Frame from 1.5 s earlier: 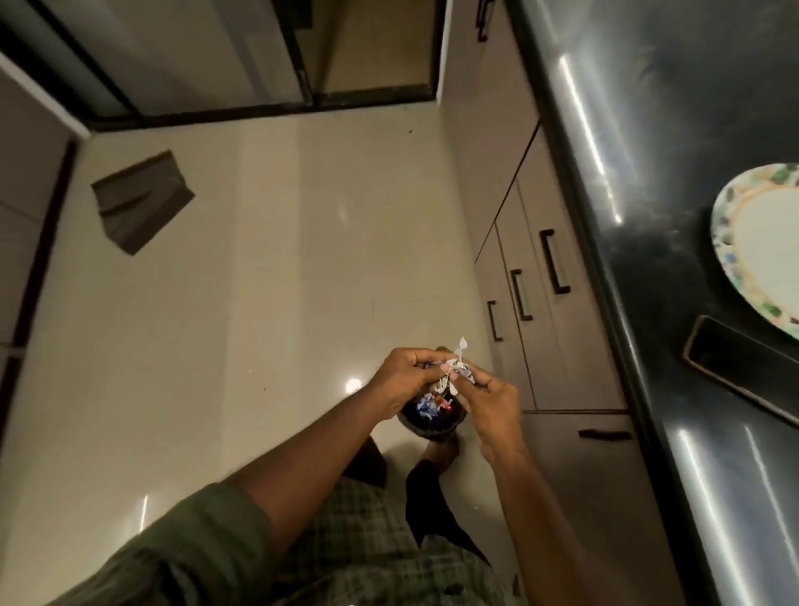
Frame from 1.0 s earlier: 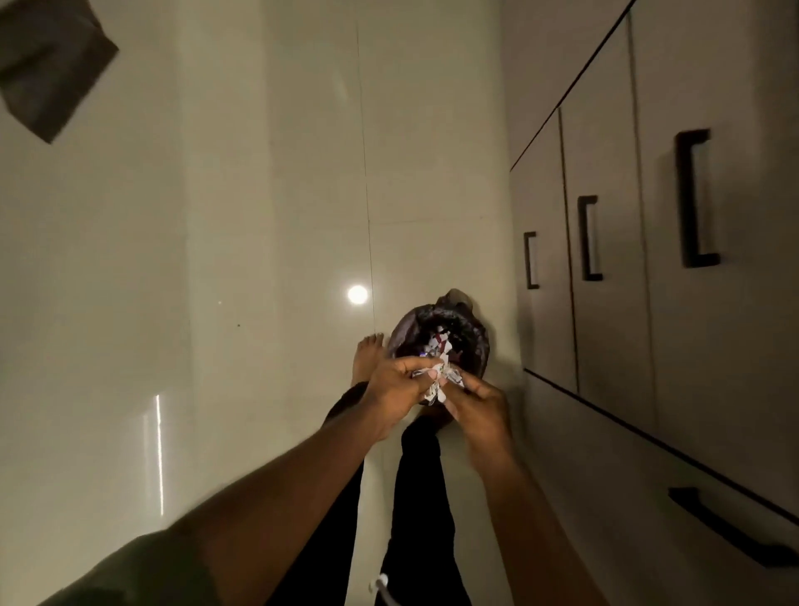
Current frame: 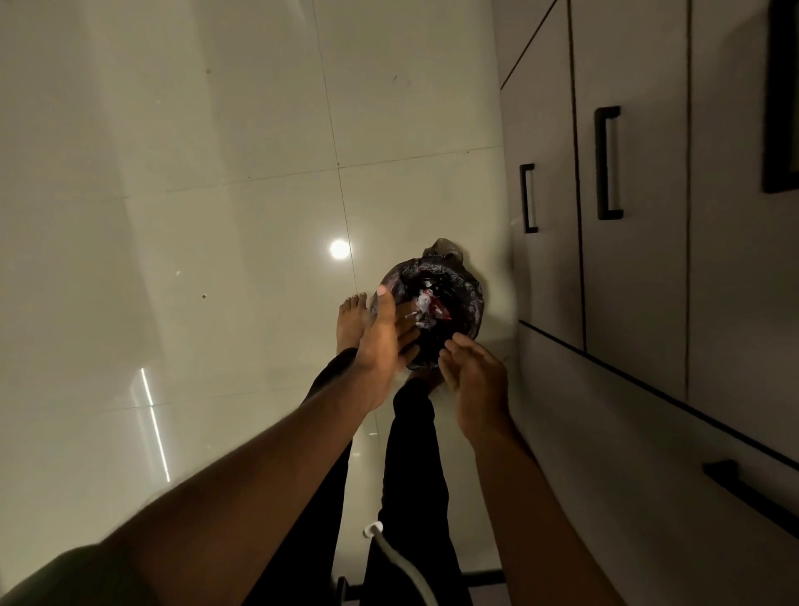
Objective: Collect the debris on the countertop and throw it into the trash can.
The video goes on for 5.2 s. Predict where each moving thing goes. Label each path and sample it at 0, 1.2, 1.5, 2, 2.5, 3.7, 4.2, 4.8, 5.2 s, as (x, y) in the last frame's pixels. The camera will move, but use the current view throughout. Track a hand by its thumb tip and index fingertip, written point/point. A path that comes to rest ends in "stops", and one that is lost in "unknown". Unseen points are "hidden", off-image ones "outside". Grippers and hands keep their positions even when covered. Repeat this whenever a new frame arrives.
left hand: (383, 281)/(412, 300) outside outside outside outside outside outside outside outside
right hand: (452, 350)/(452, 339) outside/(705, 603) outside outside outside outside outside outside outside

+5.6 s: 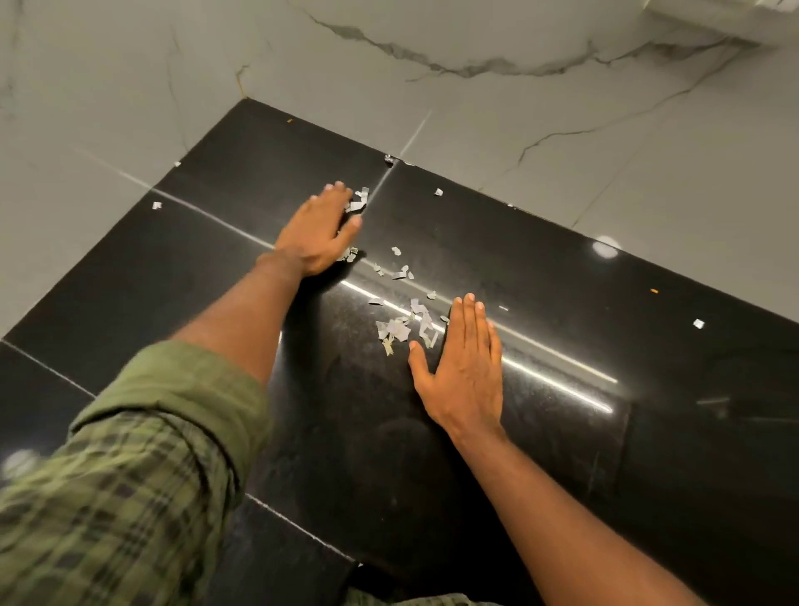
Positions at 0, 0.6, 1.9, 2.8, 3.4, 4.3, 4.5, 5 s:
pile of torn white paper scraps: (406, 312) (398, 327) (398, 327) (413, 340) (446, 346) (452, 352) stops
left hand: (356, 218)/(349, 199) (272, 246)/(283, 250) (431, 183)/(412, 158) (393, 304)/(405, 280) (426, 359)/(423, 321) (424, 354)/(424, 322) stops
right hand: (420, 342)/(467, 301) (422, 344)/(468, 303) (417, 341)/(462, 300) (423, 355)/(467, 307) (472, 340)/(501, 305) (487, 359)/(491, 321) (568, 299)/(579, 273) (535, 277)/(546, 247)

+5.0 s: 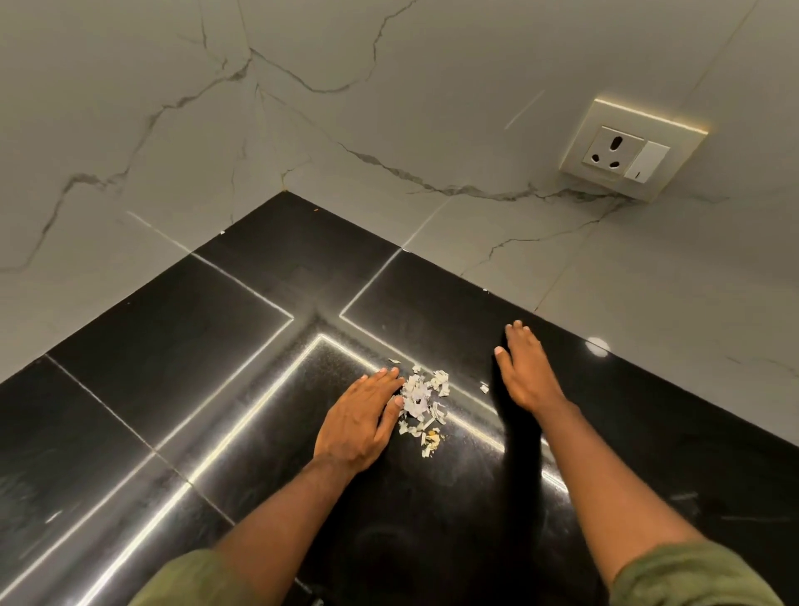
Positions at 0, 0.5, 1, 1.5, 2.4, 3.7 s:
pile of torn white paper scraps: (422, 404) (422, 404) (402, 408) (383, 416) (409, 541) (436, 587)
left hand: (397, 396)/(400, 373) (397, 398)/(400, 376) (372, 382)/(381, 361) (378, 388)/(377, 359) (433, 547)/(423, 493) outside
right hand: (499, 349)/(511, 325) (485, 392)/(518, 372) (421, 401)/(427, 368) (374, 398)/(362, 374) (429, 536)/(404, 527) (477, 580)/(468, 534)

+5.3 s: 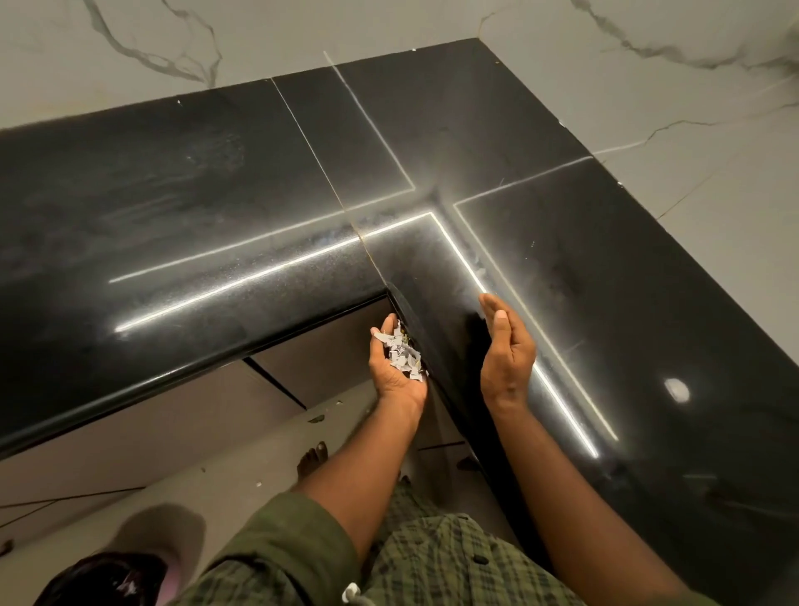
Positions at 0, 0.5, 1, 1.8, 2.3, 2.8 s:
pile of torn white paper scraps: (402, 352) (387, 366) (328, 388) outside outside outside
left hand: (381, 327)/(400, 315) (373, 344)/(388, 336) (302, 357)/(325, 349) outside outside outside
right hand: (501, 315)/(487, 298) (483, 316)/(470, 301) (357, 347)/(334, 338) (3, 598)/outside outside outside

